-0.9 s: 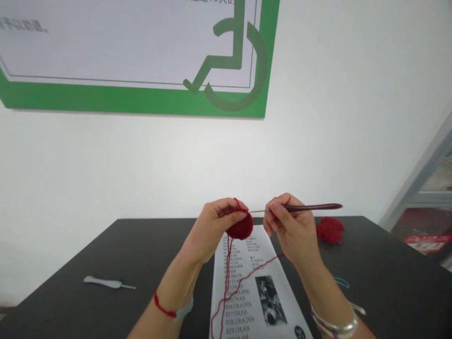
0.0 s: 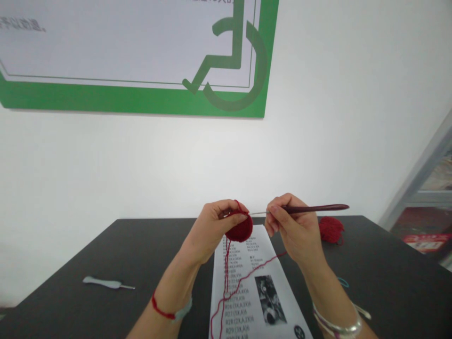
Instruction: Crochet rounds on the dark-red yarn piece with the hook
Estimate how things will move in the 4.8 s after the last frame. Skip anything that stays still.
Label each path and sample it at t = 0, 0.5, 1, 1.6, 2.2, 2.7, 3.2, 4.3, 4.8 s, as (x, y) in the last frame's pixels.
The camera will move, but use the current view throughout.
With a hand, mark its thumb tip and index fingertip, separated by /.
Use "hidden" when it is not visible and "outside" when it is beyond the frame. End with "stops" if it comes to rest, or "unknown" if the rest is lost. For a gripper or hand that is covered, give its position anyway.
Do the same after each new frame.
crochet hook with dark wooden handle: (299, 210) (297, 209) (298, 210) (286, 207) (284, 208) (294, 212) (297, 213) stops

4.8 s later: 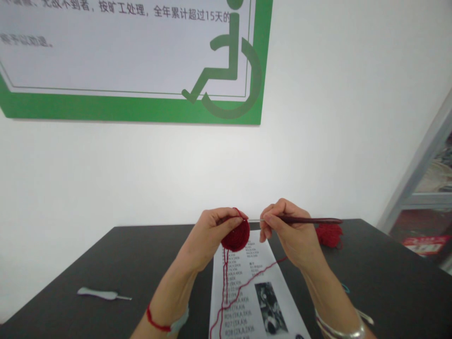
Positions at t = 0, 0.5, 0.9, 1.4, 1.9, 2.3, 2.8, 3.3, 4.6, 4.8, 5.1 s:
crochet hook with dark wooden handle: (295, 219) (294, 220) (296, 221) (297, 223) (288, 220) (276, 215) (277, 216) (283, 228) (275, 245) (263, 249) (278, 228)
left hand: (245, 218)/(248, 222) (246, 218)/(249, 222) (245, 217)/(247, 222) (246, 217)/(248, 222) (245, 208)/(249, 223) (247, 218)/(248, 214) (247, 217)/(248, 209) (247, 219)/(246, 199) (253, 223)/(247, 198) stops
right hand: (263, 215)/(270, 224) (261, 216)/(269, 223) (263, 215)/(270, 224) (261, 218)/(267, 224) (260, 212)/(263, 219) (259, 207)/(266, 218) (260, 207)/(266, 219) (257, 224)/(263, 223) (249, 222)/(251, 227) (250, 224)/(245, 231) (254, 218)/(259, 220)

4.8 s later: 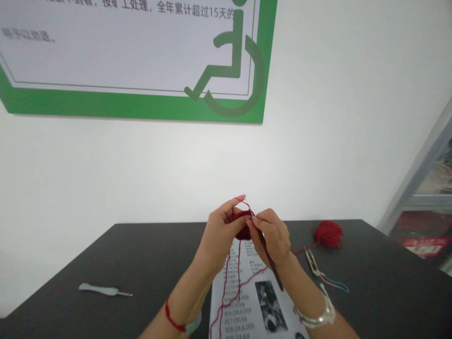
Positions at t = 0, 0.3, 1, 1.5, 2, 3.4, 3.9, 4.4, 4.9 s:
dark-red crochet piece: (244, 226) (243, 227) (232, 226) (226, 231) (233, 229) (239, 223) (238, 224) (237, 222) (238, 219)
crochet hook with dark wooden handle: (265, 248) (280, 226) (289, 231) (288, 227) (281, 220) (289, 227) (290, 230) (289, 234) (283, 248)
left hand: (253, 216)/(249, 197) (254, 218)/(249, 197) (246, 215)/(243, 199) (242, 223)/(243, 207) (246, 221)/(247, 207) (244, 214)/(244, 203) (245, 213)/(241, 194) (243, 211)/(235, 191) (239, 210)/(235, 187)
right hand: (251, 222)/(247, 229) (256, 216)/(261, 218) (258, 224)/(266, 225) (259, 224)/(268, 225) (262, 218)/(271, 223) (258, 218)/(265, 223) (257, 220)/(264, 225) (256, 219)/(262, 226) (253, 223)/(257, 230)

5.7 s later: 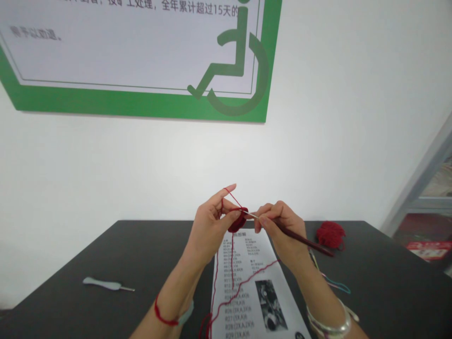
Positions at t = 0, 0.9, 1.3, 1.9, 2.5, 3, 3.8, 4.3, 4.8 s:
dark-red crochet piece: (237, 219) (238, 219) (240, 215) (245, 225) (237, 215) (235, 216) (245, 224) (242, 223) (233, 223)
crochet hook with dark wooden handle: (287, 232) (283, 247) (278, 246) (266, 246) (278, 248) (288, 242) (283, 229) (281, 219) (292, 228)
left hand: (243, 209)/(237, 186) (243, 208)/(237, 185) (244, 209)/(240, 187) (252, 214)/(247, 193) (237, 207)/(234, 183) (233, 208)/(239, 190) (254, 214)/(245, 189) (251, 212)/(243, 187) (246, 214)/(241, 191)
right hand: (258, 219)/(267, 226) (255, 221)/(259, 229) (253, 221)/(254, 225) (249, 225)/(249, 236) (252, 222)/(256, 226) (256, 228)/(259, 234) (253, 216)/(259, 221) (262, 209)/(267, 216) (263, 219)/(270, 222)

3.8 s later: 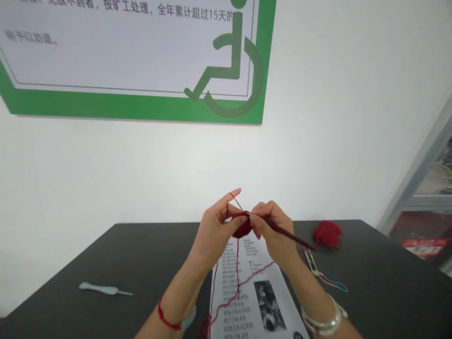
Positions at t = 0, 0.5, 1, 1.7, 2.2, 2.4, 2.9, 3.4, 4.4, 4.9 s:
dark-red crochet piece: (241, 225) (238, 225) (229, 224) (225, 231) (235, 223) (237, 226) (237, 230) (235, 228) (235, 219) (238, 229)
crochet hook with dark wooden handle: (278, 229) (276, 220) (286, 228) (286, 227) (272, 215) (278, 217) (280, 217) (288, 224) (259, 253) (261, 246)
left hand: (250, 215)/(241, 190) (247, 214)/(239, 189) (242, 216)/(237, 193) (242, 226)/(243, 202) (248, 215)/(241, 194) (250, 218)/(246, 196) (244, 219)/(241, 196) (242, 217)/(237, 194) (239, 210)/(232, 191) (246, 218)/(245, 199)
right hand: (249, 217)/(254, 222) (257, 210)/(262, 217) (257, 219)/(264, 222) (262, 228)/(271, 229) (257, 205)/(264, 217) (257, 207)/(264, 218) (260, 212)/(267, 218) (258, 216)/(267, 223) (245, 223)/(244, 232) (243, 228)/(240, 239)

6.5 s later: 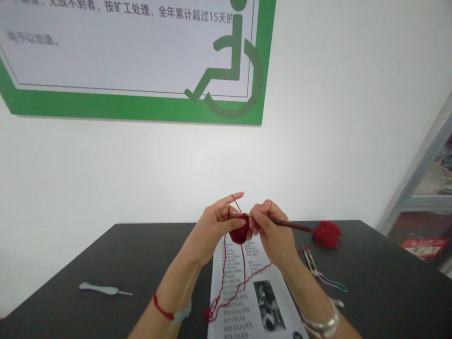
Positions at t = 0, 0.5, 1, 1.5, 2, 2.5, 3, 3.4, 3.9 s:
dark-red crochet piece: (239, 228) (239, 227) (228, 224) (225, 228) (225, 231) (238, 225) stops
crochet hook with dark wooden handle: (278, 222) (275, 227) (280, 224) (284, 231) (284, 225) (276, 215) (283, 219) (287, 226) (284, 242)
left hand: (249, 221)/(246, 194) (246, 216)/(240, 191) (243, 216)/(235, 192) (241, 220)/(239, 197) (241, 228)/(244, 206) (250, 218)/(245, 198) (243, 215)/(240, 199) (244, 215)/(239, 198) (241, 212)/(238, 196)
right hand: (252, 213)/(259, 222) (252, 215)/(256, 222) (256, 218)/(262, 221) (255, 224)/(263, 228) (262, 226)/(272, 228) (257, 206)/(263, 216) (259, 213)/(265, 220) (257, 216)/(264, 223) (251, 222)/(253, 229)

